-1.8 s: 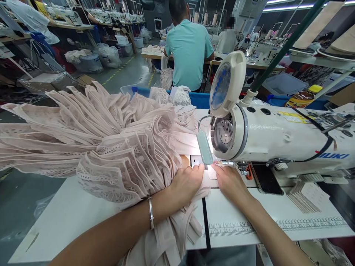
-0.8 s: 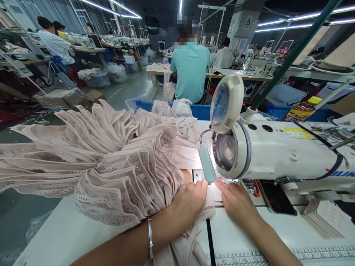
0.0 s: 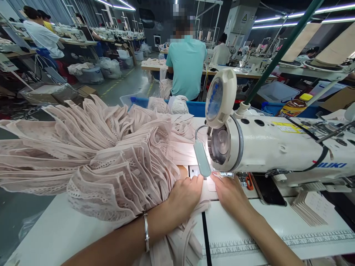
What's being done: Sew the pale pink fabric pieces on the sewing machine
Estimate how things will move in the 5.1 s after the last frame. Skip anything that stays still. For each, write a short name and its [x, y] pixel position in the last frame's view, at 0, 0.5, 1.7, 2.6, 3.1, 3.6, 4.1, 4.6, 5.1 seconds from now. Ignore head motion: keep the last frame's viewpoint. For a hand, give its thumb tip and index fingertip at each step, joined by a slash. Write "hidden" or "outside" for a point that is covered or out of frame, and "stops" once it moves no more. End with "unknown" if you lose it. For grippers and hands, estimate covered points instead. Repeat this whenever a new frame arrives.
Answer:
pale pink fabric garment piece: [206, 190] [206, 190] [205, 190] [207, 194] [210, 198] [209, 198] [211, 198] stops
left hand: [195, 188]/[198, 189] [196, 185]/[198, 191] [196, 185]/[201, 184] [197, 190]/[203, 179] [204, 196]/[209, 184] [201, 197]/[208, 186] [204, 200]/[211, 189] [204, 203]/[211, 190] [208, 201]/[211, 189]

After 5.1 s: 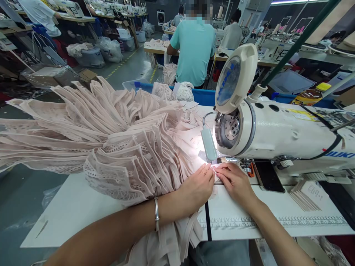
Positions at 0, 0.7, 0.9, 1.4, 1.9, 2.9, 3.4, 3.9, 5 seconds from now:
pale pink fabric garment piece: [214, 182] [214, 178] [214, 178] [215, 175] [214, 175] [208, 176] stops
left hand: [210, 184]/[213, 174] [208, 183]/[209, 179] [209, 182]/[210, 179] [210, 179]/[214, 171] [209, 176]/[213, 171] [203, 166]/[201, 170] [207, 170]/[208, 168] [204, 172]/[203, 176] [202, 175]/[207, 173]
right hand: [219, 171]/[212, 170] [227, 170]/[211, 162] [228, 170]/[211, 161] [225, 169]/[211, 161] [226, 169]/[211, 162] [225, 171]/[211, 168] [227, 169]/[214, 166] [227, 169]/[215, 170] [224, 175]/[211, 175]

